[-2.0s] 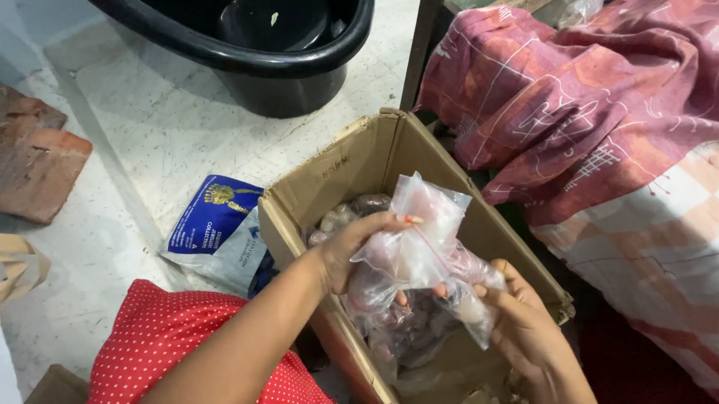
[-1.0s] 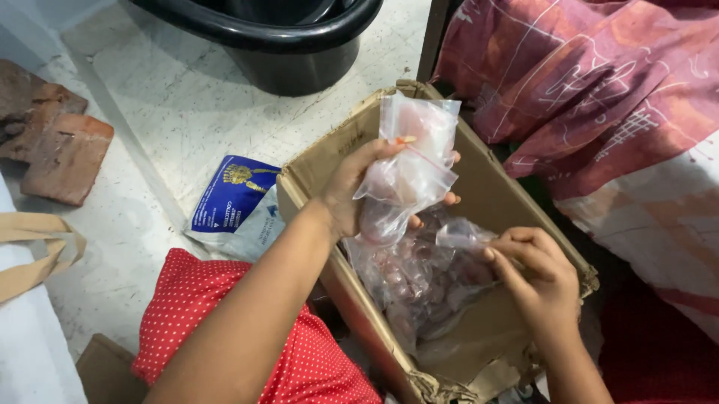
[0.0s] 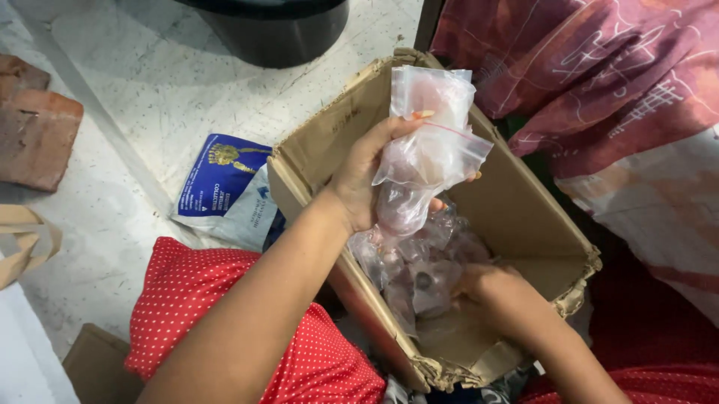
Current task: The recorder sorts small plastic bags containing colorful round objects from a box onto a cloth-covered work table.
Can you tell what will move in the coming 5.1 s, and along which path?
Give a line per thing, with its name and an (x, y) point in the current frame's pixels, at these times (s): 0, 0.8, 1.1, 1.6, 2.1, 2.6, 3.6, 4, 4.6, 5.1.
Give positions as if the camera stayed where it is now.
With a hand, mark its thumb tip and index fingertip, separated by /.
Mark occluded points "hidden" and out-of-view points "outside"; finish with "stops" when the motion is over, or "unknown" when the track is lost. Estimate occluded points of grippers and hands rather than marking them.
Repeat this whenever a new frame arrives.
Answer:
open cardboard box: (433, 219) (433, 219) (433, 219) (433, 219) (433, 219) (433, 219) (433, 219) (433, 219) (439, 255) (528, 267)
bunch of clear bags of pink balls: (425, 146) (457, 241) (467, 252) (461, 220) (425, 174) (394, 152) (387, 143) (445, 204) (466, 232) (528, 247)
small zip bag of pale balls: (433, 155) (483, 259) (483, 269) (556, 245) (575, 272) (554, 269) (420, 251) hidden hidden hidden
left hand: (407, 116)/(446, 116) (475, 224)/(475, 205) (488, 236)/(489, 215) (475, 195)/(489, 173) (409, 130)/(449, 128) (387, 113)/(417, 118) (394, 102)/(402, 102) (473, 183)/(474, 175) (503, 221)/(501, 216) (588, 240)/(575, 250)
right hand: (460, 306)/(453, 292) (509, 251)/(498, 249) (506, 279)/(502, 277) (619, 286)/(611, 280) (630, 285)/(624, 284) (581, 285)/(572, 272) (439, 267)/(435, 249) (496, 258)/(488, 242) (502, 288)/(519, 249) (538, 346)/(570, 308)

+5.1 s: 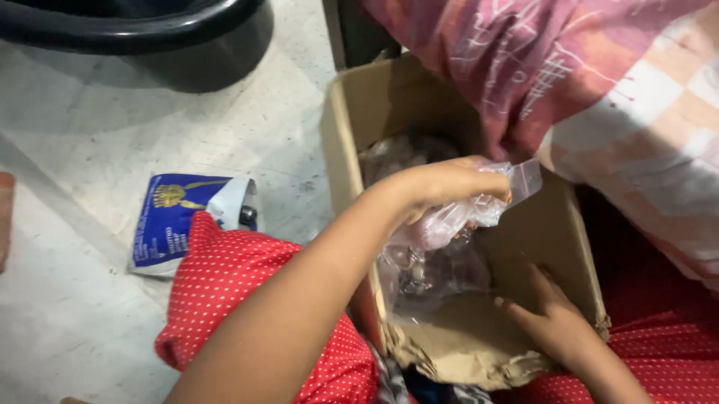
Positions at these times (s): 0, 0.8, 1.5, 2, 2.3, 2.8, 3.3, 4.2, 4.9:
open cardboard box: (461, 230) (479, 255) stops
bunch of clear bags of pink balls: (461, 211) (483, 255) (472, 239) (452, 239) (441, 233) (428, 224) (430, 230) hidden hidden
small zip bag of pink balls: hidden (546, 267) (548, 261) (542, 265) (520, 270) (462, 284) (461, 285) (469, 275) (465, 279)
left hand: (510, 193)/(504, 205) (536, 268)/(527, 275) (530, 241)/(531, 248) (521, 237)/(495, 246) (488, 233)/(473, 230) (459, 226)/(450, 197) (454, 218)/(451, 194) (444, 202)/(459, 195) (451, 203)/(457, 188)
right hand: (503, 304)/(530, 261) (544, 303)/(546, 271) (558, 280)/(559, 270) (568, 279)/(568, 273) (535, 284)/(533, 274) (486, 302)/(480, 288) (478, 302)/(475, 285) (487, 294)/(481, 275) (484, 296)/(479, 282)

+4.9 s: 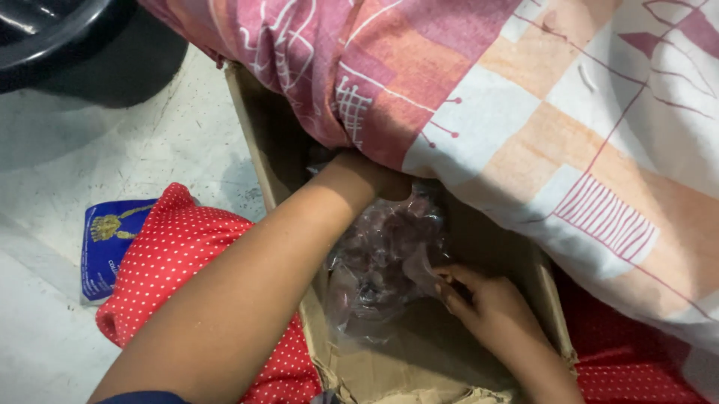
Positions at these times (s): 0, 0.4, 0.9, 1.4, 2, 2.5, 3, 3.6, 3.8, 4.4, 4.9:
open cardboard box: (404, 264) (404, 264) (404, 264) (404, 264) (404, 264) (404, 264) (401, 260) (361, 273) (327, 276) (254, 345) (254, 345)
bunch of clear bags of pink balls: hidden hidden hidden hidden (337, 203) (336, 214) (334, 219) (318, 238) (298, 253) (369, 276) (393, 274)
small zip bag of pink balls: (419, 269) (422, 268) (427, 279) (415, 267) (430, 264) (321, 287) hidden hidden hidden hidden hidden
left hand: (413, 174)/(423, 153) (409, 176)/(418, 158) (390, 186)/(399, 169) (395, 179)/(403, 161) (343, 195)/(349, 180) (351, 203)/(348, 187) (341, 203)/(351, 187) (321, 226)/(329, 210) (329, 239)/(333, 222) (420, 281)/(420, 239) (466, 280)/(464, 221)
right hand: (439, 290)/(438, 270) (442, 294)/(440, 273) (451, 305)/(446, 286) (430, 290)/(430, 271) (455, 282)/(461, 261) (342, 317)/(345, 285) outside/(356, 376) outside/(372, 393) outside/(364, 396) (381, 316)/(391, 266) (419, 283)/(415, 263)

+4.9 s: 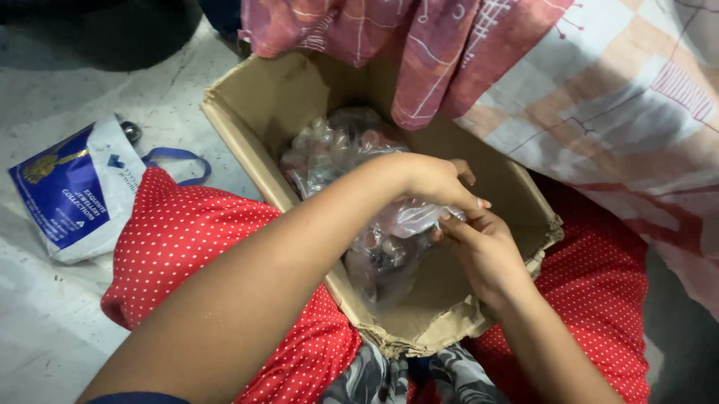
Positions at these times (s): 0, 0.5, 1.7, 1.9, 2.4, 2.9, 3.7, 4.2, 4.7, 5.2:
bunch of clear bags of pink balls: (418, 219) (427, 210) (409, 201) (410, 203) (410, 205) (411, 209) (408, 207) (406, 211) (387, 229) (349, 151)
left hand: (485, 209)/(466, 181) (444, 220)/(455, 175) (390, 187)/(401, 168) (387, 190)/(398, 174) (383, 190)/(390, 175) (379, 187)/(385, 177) (375, 184)/(381, 177) (378, 186)/(386, 173) (359, 172)/(360, 161) (319, 125)/(309, 117)
right hand: (446, 218)/(440, 205) (467, 202)/(457, 182) (450, 207)/(445, 203) (447, 208)/(443, 204) (442, 210)/(438, 204) (442, 212)/(438, 206) (440, 213)/(435, 206) (440, 220)/(434, 211) (422, 234)/(416, 228) (391, 158)/(389, 149)

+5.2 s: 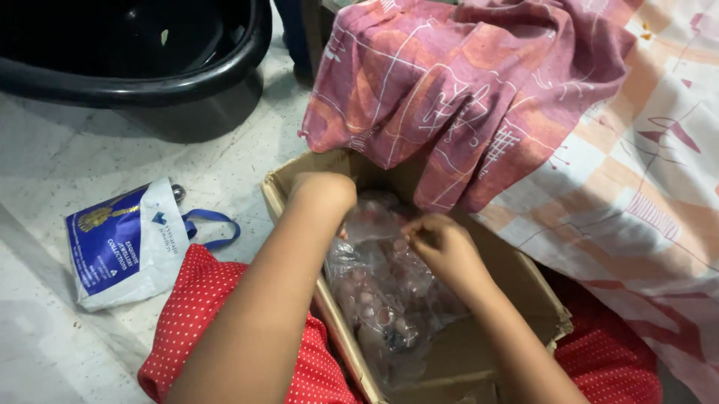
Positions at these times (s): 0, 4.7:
left hand: (349, 202)/(339, 194) outside

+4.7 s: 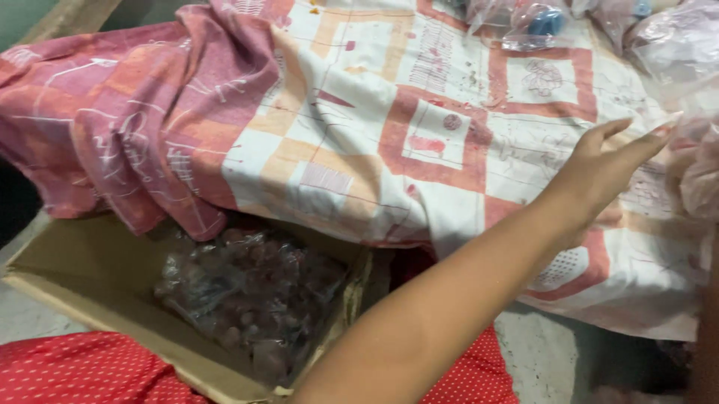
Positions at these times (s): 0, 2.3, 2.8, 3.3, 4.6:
bunch of clear bags of pink and yellow balls: (694, 146) outside outside outside (69, 254)
small clear bag of pale balls: hidden hidden (196, 347) (159, 379) hidden
left hand: (664, 138)/(631, 125) outside outside outside (64, 215)/(75, 193)

